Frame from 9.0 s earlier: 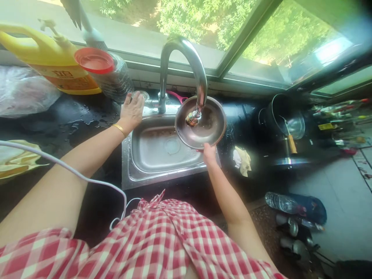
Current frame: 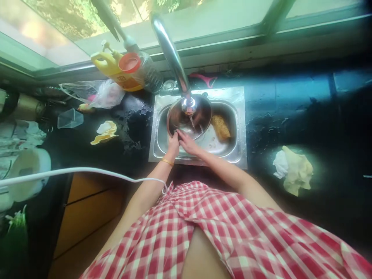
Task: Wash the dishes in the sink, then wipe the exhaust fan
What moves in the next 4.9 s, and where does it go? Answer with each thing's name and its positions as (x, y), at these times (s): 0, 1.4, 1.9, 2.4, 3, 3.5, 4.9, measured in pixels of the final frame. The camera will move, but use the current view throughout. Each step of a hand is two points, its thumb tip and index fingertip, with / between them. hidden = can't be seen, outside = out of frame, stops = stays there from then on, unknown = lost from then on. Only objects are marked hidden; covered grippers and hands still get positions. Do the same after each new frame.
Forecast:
round metal bowl: (189, 117) (185, 124) (184, 124) (187, 123) (181, 122) (182, 120) (184, 134)
steel wool scrubber: hidden hidden (187, 136) (192, 133) (185, 135) (179, 138) (193, 140)
left hand: (176, 131)/(171, 125) (174, 135)/(170, 131) (174, 138)/(177, 138) (174, 135)/(174, 133) (176, 136)/(180, 136) (173, 133)/(176, 133) unknown
right hand: (184, 139)/(178, 129) (189, 147)/(183, 141) (190, 141)/(184, 139) (192, 144)/(186, 137) (182, 143)/(178, 141) (187, 146)/(181, 139) (195, 145)/(191, 146)

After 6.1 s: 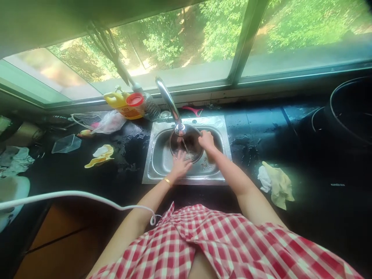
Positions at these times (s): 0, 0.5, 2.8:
round metal bowl: (187, 144) (180, 154) hidden
yellow-brown dishcloth: (211, 148) (211, 148) (186, 147)
left hand: (189, 164)/(190, 158) (178, 152)/(178, 150) unknown
right hand: (201, 138)/(200, 133) (187, 115)/(189, 108) (180, 139)/(176, 136)

